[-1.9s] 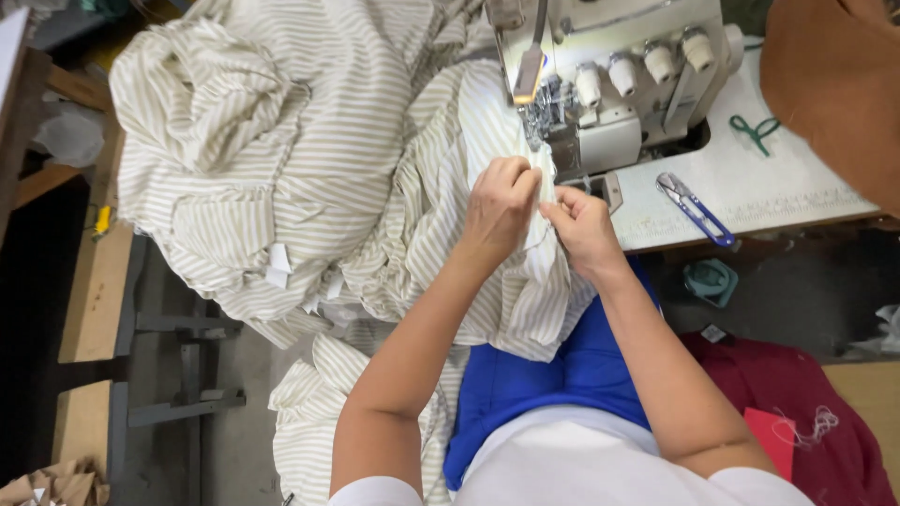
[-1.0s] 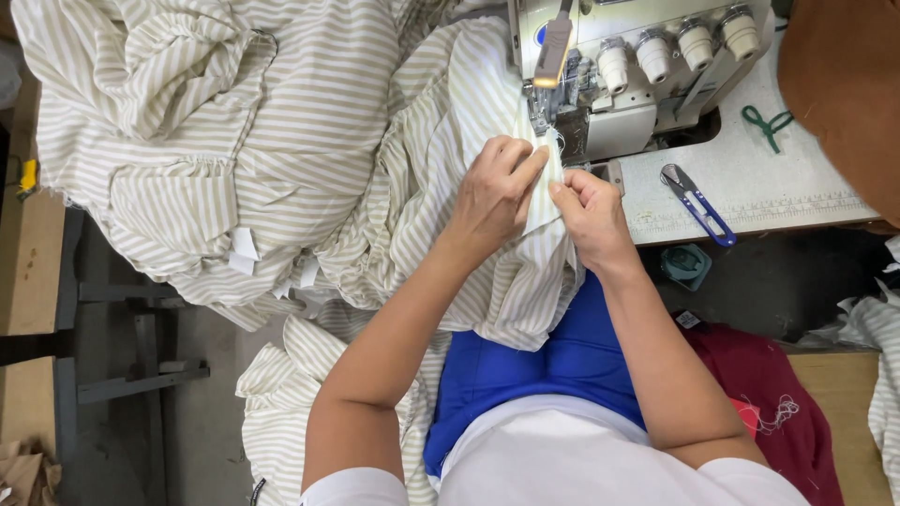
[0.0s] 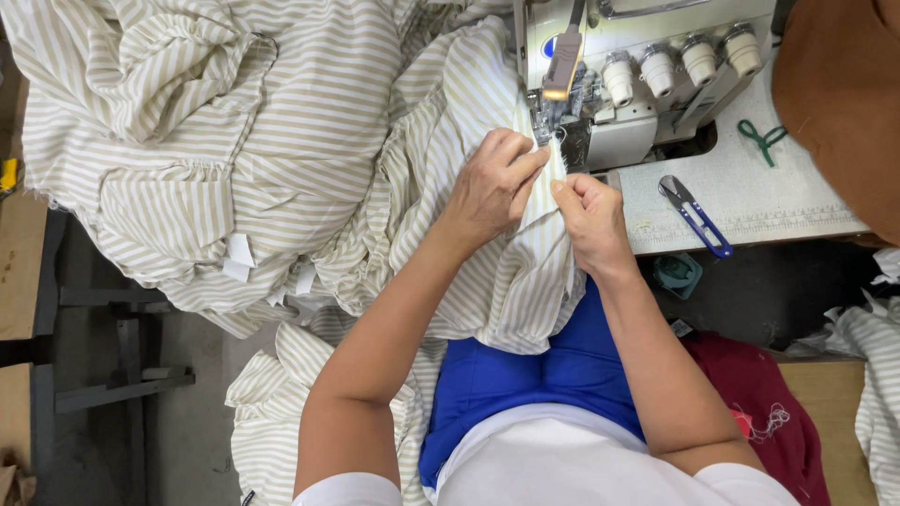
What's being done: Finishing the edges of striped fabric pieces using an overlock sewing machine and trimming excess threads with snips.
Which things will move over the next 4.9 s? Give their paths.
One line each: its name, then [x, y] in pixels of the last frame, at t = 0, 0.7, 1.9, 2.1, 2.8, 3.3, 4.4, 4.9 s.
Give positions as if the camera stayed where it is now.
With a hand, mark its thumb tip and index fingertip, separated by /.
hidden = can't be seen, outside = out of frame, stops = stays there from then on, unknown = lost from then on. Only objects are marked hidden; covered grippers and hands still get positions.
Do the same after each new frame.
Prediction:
beige and white striped garment: [443, 200] [454, 223] [468, 198] [472, 192] [464, 186] [454, 184] [461, 210] [466, 216]
left hand: [540, 167]/[550, 156] [523, 175]/[519, 153] [424, 226]/[423, 187] [460, 222]/[478, 200] [539, 188]/[553, 176] [545, 192]/[560, 170] [560, 357]/[569, 352] [556, 361]/[559, 361]
right hand: [565, 182]/[554, 192] [555, 183]/[554, 190] [558, 226]/[557, 225] [559, 206]/[561, 202] [561, 189]/[562, 198] [563, 191]/[559, 206] [565, 339]/[573, 351] [569, 346]/[583, 359]

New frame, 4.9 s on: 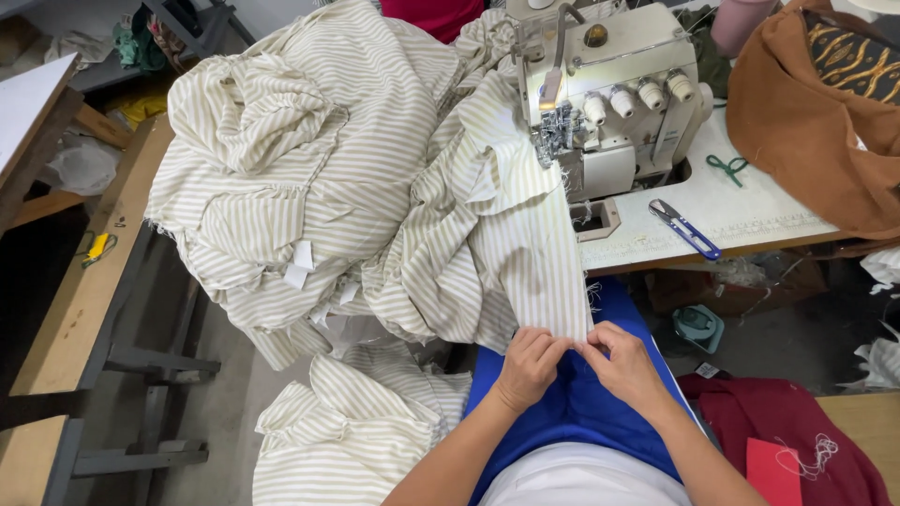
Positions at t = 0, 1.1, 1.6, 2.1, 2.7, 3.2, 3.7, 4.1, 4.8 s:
beige and white striped garment: [481, 225] [482, 226] [481, 226] [487, 250] [492, 249] [488, 239] [490, 235] [478, 235] [472, 237]
left hand: [562, 340]/[567, 344] [565, 356]/[576, 352] [567, 351]/[584, 349] [555, 335]/[571, 331] [550, 341]/[572, 335] [553, 329]/[559, 329] [566, 350]/[580, 359] [558, 352]/[571, 362] [551, 352]/[563, 357]
right hand: [577, 344]/[592, 357] [585, 353]/[574, 348] [577, 355]/[570, 345] [576, 342]/[556, 328] [580, 347]/[563, 326] [579, 340]/[556, 316] [585, 246]/[585, 239] [562, 228]/[561, 229] [564, 237]/[569, 229]

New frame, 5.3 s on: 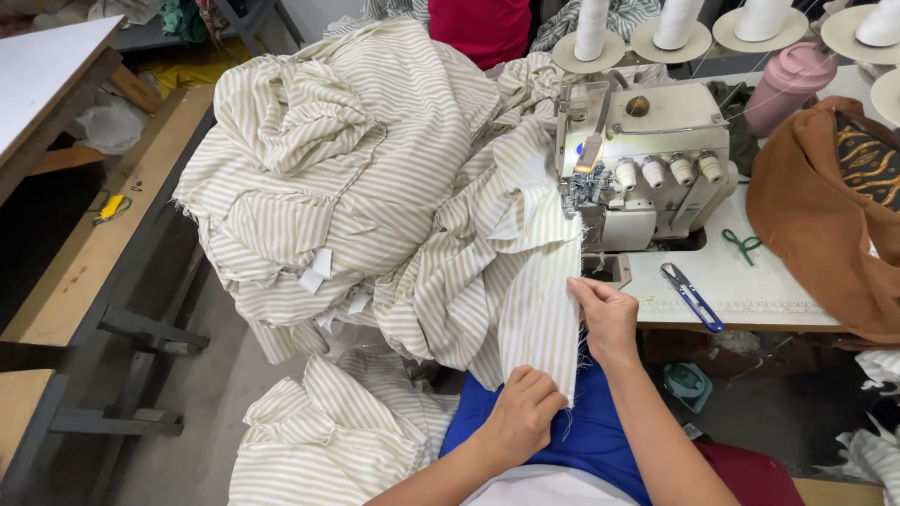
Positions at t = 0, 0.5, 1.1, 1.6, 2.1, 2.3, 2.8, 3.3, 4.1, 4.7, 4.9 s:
beige and white striped garment: [489, 267] [486, 262] [490, 259] [490, 246] [490, 248] [491, 246] [494, 251] [489, 249] stops
left hand: [544, 395]/[560, 403] [544, 393]/[557, 400] [549, 394]/[558, 404] [559, 365]/[567, 379] [564, 346]/[569, 359] [564, 331]/[571, 347] [495, 189]/[496, 190] [556, 336]/[559, 339] [557, 254]/[549, 254] [561, 295]/[571, 301] [567, 275]/[569, 282]
right hand: [570, 283]/[572, 275] [574, 263]/[581, 265] [574, 277]/[571, 278] [574, 258]/[572, 252] [568, 258]/[566, 255] [590, 251]/[575, 257] [501, 300]/[493, 294] [561, 268]/[558, 264] [563, 266]/[558, 260] [571, 261]/[559, 256] [578, 264]/[566, 269]

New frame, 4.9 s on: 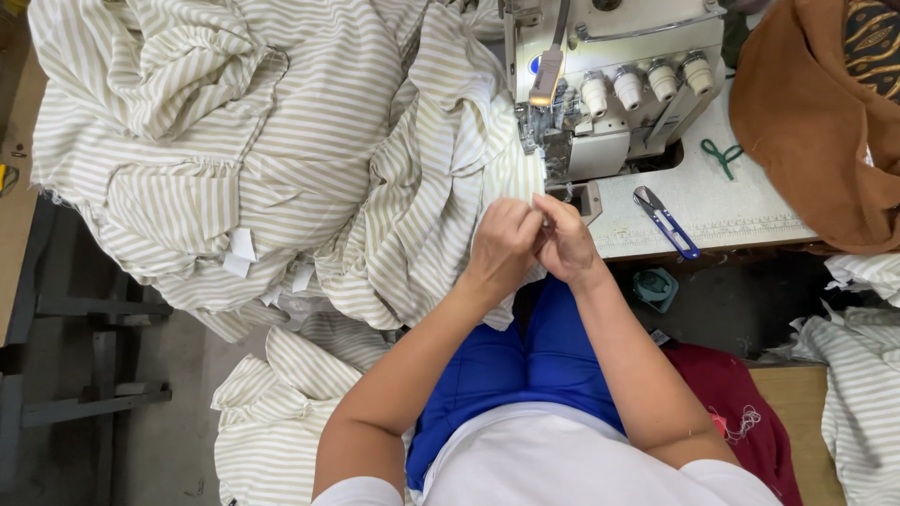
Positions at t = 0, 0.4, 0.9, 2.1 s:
beige and white striped garment: [433, 190] [429, 183] [423, 182] [400, 192]
blue thread snips: [665, 222] [665, 222] [656, 217] [506, 141]
left hand: [530, 221]/[532, 230] [525, 170]/[529, 177] [515, 173]/[521, 154] [454, 137]/[463, 148]
right hand: [543, 197]/[529, 205] [554, 200]/[521, 203] [649, 220]/[657, 220] [518, 152]/[521, 135]

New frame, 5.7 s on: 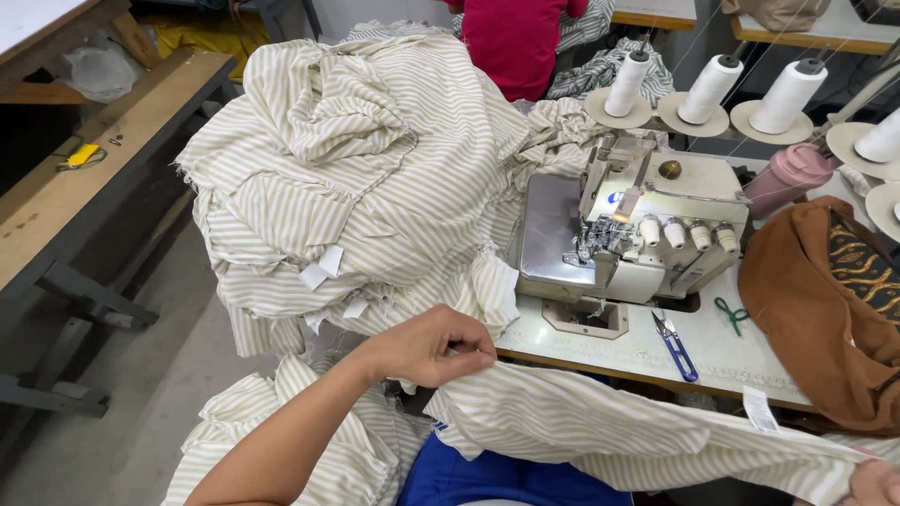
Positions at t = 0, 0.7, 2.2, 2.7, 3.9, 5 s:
beige and white striped garment: [577, 415] [577, 416] [545, 384] [535, 380] stops
left hand: [493, 365]/[487, 373] [520, 359]/[513, 357] [565, 341]/[564, 330] [554, 340]/[559, 340] [561, 360]/[560, 352] [560, 375]/[557, 364]

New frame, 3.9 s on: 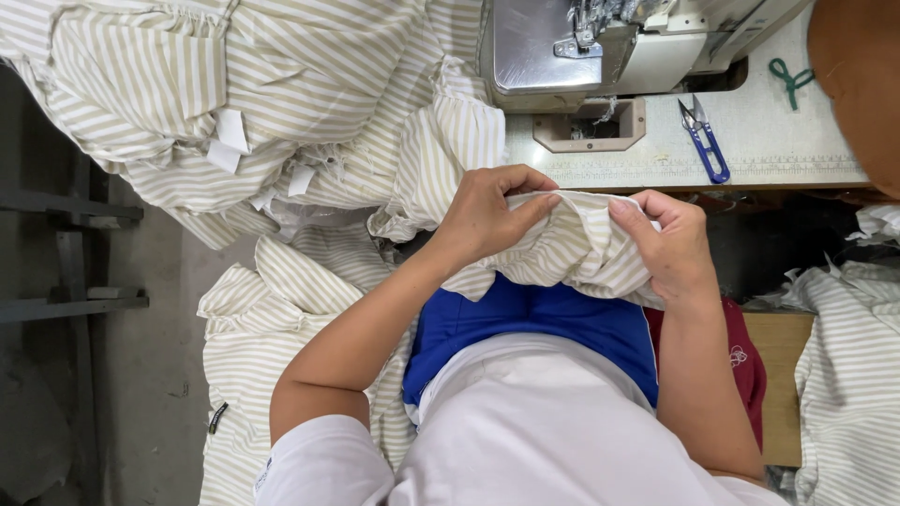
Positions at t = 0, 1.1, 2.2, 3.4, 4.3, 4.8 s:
beige and white striped garment: [520, 232] [520, 223] [507, 228] [539, 207] [500, 194] [500, 225]
left hand: [555, 200]/[554, 188] [557, 213]/[553, 201] [547, 216]/[562, 190] [454, 152]/[444, 134] [365, 112]/[376, 102] [492, 231]/[502, 233]
right hand: [610, 201]/[611, 215] [568, 195]/[574, 202] [568, 219]/[563, 207] [724, 97]/[738, 85] [500, 206]/[494, 206] [400, 330]/[389, 329]

